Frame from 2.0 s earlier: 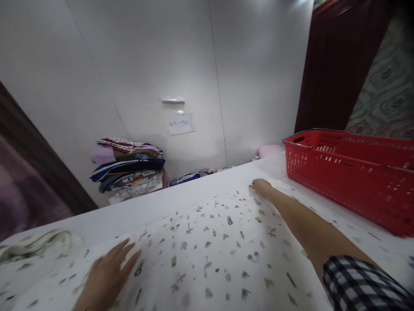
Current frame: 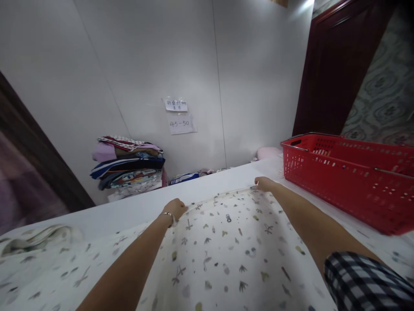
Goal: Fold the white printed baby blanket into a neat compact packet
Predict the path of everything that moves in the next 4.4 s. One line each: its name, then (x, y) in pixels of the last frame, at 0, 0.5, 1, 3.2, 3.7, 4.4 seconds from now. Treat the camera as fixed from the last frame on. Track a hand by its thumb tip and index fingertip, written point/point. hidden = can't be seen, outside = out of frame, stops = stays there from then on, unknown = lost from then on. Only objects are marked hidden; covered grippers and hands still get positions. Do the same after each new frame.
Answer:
left hand: (187, 207)/(184, 212) (186, 202)/(184, 208) (184, 200)/(182, 205) (187, 204)/(188, 198) (200, 212)/(198, 202) (215, 250)/(212, 229)

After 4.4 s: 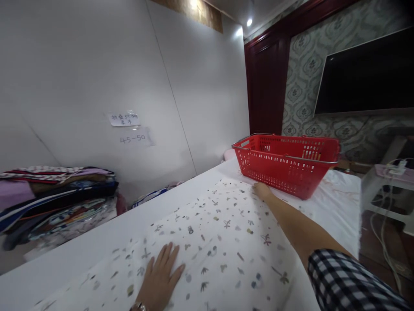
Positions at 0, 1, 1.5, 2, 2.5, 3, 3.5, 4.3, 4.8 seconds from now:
white printed baby blanket: (184, 257) (183, 256) (184, 256) (185, 256) (184, 258) (173, 259) (155, 281) outside outside
left hand: (181, 268)/(178, 247) (182, 267)/(178, 248) (180, 269)/(178, 249) (182, 268)/(179, 249) (182, 267)/(179, 248) (187, 305)/(185, 273) unknown
right hand: (254, 188)/(255, 189) (239, 185)/(235, 176) unknown

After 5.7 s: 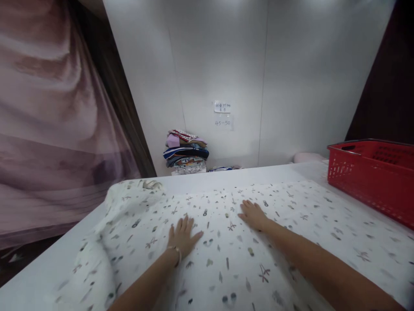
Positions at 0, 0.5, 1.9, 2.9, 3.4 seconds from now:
white printed baby blanket: (230, 232) (226, 227) (227, 221) (234, 215) (234, 214)
left hand: (203, 231)/(194, 219) (208, 204)/(201, 197) (208, 191)/(207, 188) (222, 204)/(219, 195) (221, 204)/(219, 195)
right hand: (238, 215)/(238, 206) (231, 202)/(232, 194) (256, 184)/(256, 181) (268, 187)/(270, 182) (305, 191)/(308, 188)

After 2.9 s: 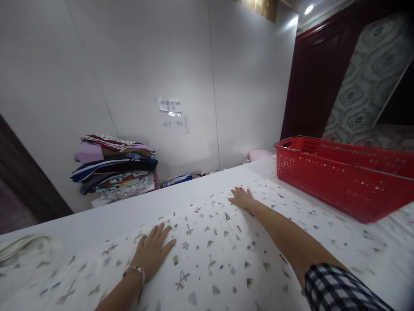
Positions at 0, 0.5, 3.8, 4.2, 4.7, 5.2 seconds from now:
white printed baby blanket: (191, 251) (192, 249) (189, 298) (207, 280) (210, 279) (200, 290)
right hand: (229, 198)/(230, 190) (263, 193)/(265, 188) outside/(220, 302) unknown

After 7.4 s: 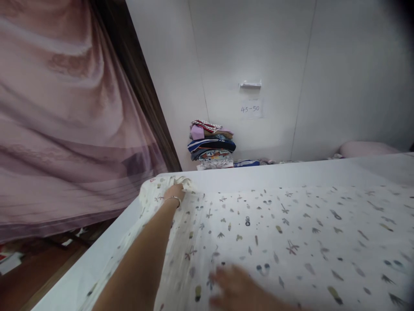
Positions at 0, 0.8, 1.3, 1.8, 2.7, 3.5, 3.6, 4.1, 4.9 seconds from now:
white printed baby blanket: (285, 242) (284, 243) (281, 243) (281, 242) (276, 237) (279, 237) (279, 234) (266, 234) (257, 236)
left hand: (181, 192)/(183, 191) (181, 191)/(180, 191) (179, 191)/(181, 191) (179, 190)/(181, 190) (177, 191)/(180, 191) (178, 191)/(180, 191) (179, 191)/(181, 192) (180, 198)/(182, 195) (160, 195)/(159, 189)
right hand: (230, 293)/(215, 268) (258, 197)/(256, 198) (253, 191)/(254, 193) (252, 192)/(254, 193) (250, 186)/(250, 186) (223, 209)/(222, 198) (220, 206)/(219, 196) (190, 200)/(188, 197) (189, 199)/(188, 186)

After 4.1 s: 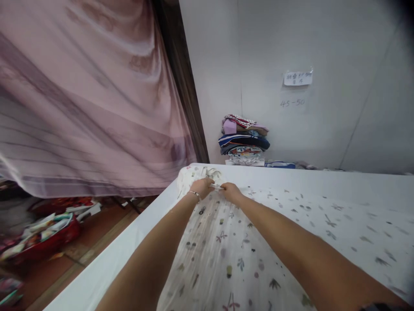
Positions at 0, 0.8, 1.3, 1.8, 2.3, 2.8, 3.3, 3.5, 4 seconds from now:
white printed baby blanket: (304, 246) (293, 245) (295, 247) (296, 254) (293, 285) (293, 295) outside outside outside
left hand: (212, 187)/(213, 185) (196, 181)/(195, 176) (203, 187)/(199, 192) (203, 192)/(201, 195) (165, 246)/(167, 239) (130, 281)/(126, 279) outside outside unknown
right hand: (220, 191)/(218, 188) (219, 190)/(219, 178) (208, 188)/(203, 188) (205, 188)/(202, 184) (211, 175)/(209, 173) (220, 168)/(218, 166) (250, 161)/(250, 160) (268, 161)/(268, 158) (354, 176)/(356, 174)

